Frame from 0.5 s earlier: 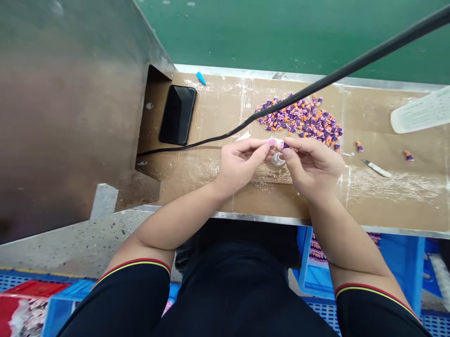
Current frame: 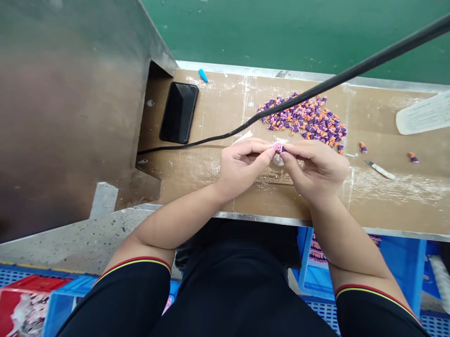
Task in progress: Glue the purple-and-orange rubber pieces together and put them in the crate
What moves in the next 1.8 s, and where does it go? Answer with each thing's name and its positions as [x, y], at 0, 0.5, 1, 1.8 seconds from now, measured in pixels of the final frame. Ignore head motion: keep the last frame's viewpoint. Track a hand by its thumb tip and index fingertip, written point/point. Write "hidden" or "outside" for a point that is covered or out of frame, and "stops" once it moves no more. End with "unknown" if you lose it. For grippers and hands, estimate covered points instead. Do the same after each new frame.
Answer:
small purple-and-orange rubber piece: [281, 149] [278, 151] [279, 150] [313, 182]
small pink rubber piece: [277, 146] [276, 149] [278, 147] [311, 182]
right hand: [279, 154]/[276, 151] [278, 156]/[276, 155] [279, 153]/[277, 156] [315, 179]/[308, 183]

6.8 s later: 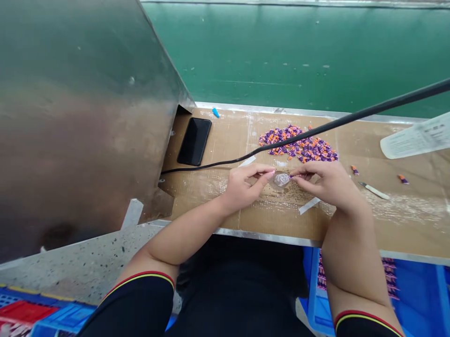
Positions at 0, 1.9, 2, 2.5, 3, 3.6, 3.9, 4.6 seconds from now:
small purple-and-orange rubber piece: [290, 176] hidden hidden [278, 169] [278, 167] [275, 171] stops
small pink rubber piece: [273, 172] hidden hidden [268, 165] [268, 164] [272, 168] [272, 170] [269, 167]
left hand: [273, 175]/[275, 172] [269, 160]/[264, 167] [271, 159]/[265, 168] [268, 164]/[267, 166] [270, 166]/[269, 162] [270, 172]/[273, 170] [269, 176]/[274, 170] [261, 163]/[265, 167]
right hand: [295, 178]/[289, 180] [303, 160]/[297, 161] [304, 157]/[297, 160] [280, 172]/[276, 171] [278, 172]/[275, 168] [275, 171]/[271, 172] [277, 174]/[273, 173] [272, 173]/[269, 170]

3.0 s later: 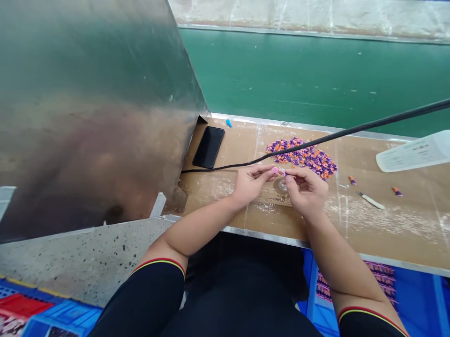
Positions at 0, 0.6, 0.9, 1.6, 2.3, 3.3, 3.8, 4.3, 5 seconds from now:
small purple-and-orange rubber piece: [283, 173] [281, 177] [281, 178] [280, 176] [277, 175] [281, 173] [276, 172] [283, 168] [339, 221]
small pink rubber piece: [275, 170] [278, 174] [278, 176] [276, 173] [275, 174] [279, 171] [276, 169] [283, 166] [337, 220]
left hand: [278, 171]/[276, 168] [278, 176]/[280, 175] [277, 180]/[281, 175] [272, 168]/[273, 173] [278, 172]/[276, 174] [279, 178]/[282, 171] [281, 177]/[278, 171] [286, 181]/[281, 168] [278, 175]/[275, 173]
right hand: [285, 177]/[281, 174] [282, 176]/[279, 176] [284, 178]/[280, 178] [279, 178]/[277, 175] [279, 176]/[277, 176] [282, 175]/[278, 173] [280, 173]/[275, 171] [290, 173]/[285, 169] [343, 226]/[337, 210]

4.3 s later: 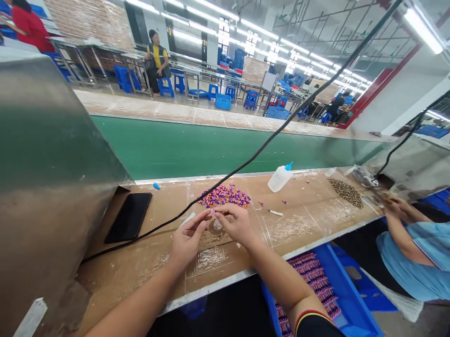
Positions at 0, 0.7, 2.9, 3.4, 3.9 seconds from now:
small purple-and-orange rubber piece: [213, 213] [268, 241] hidden hidden hidden
small pink rubber piece: [212, 212] [267, 240] hidden hidden hidden
right hand: [215, 214]/[211, 213] [272, 243]/[264, 232] [353, 314]/[350, 312] unknown

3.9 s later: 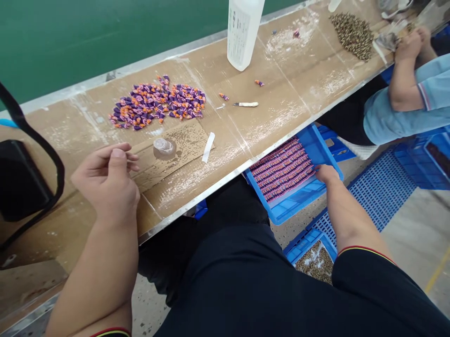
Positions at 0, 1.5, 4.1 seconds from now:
left hand: [122, 154]/[125, 148] [125, 151]/[128, 147] [86, 259]/[92, 242]
right hand: [311, 172]/[314, 169] [306, 177]/[310, 173] [305, 178]/[308, 175]

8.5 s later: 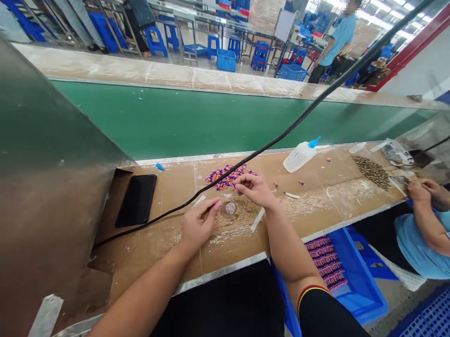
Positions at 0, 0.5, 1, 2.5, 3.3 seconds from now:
small purple-and-orange rubber piece: [234, 184] [236, 199] [230, 207] [220, 202] [218, 205]
right hand: [230, 186]/[233, 186] [237, 198]/[234, 201] [233, 206]/[230, 211] [221, 205]/[219, 205] [218, 209]/[215, 209]

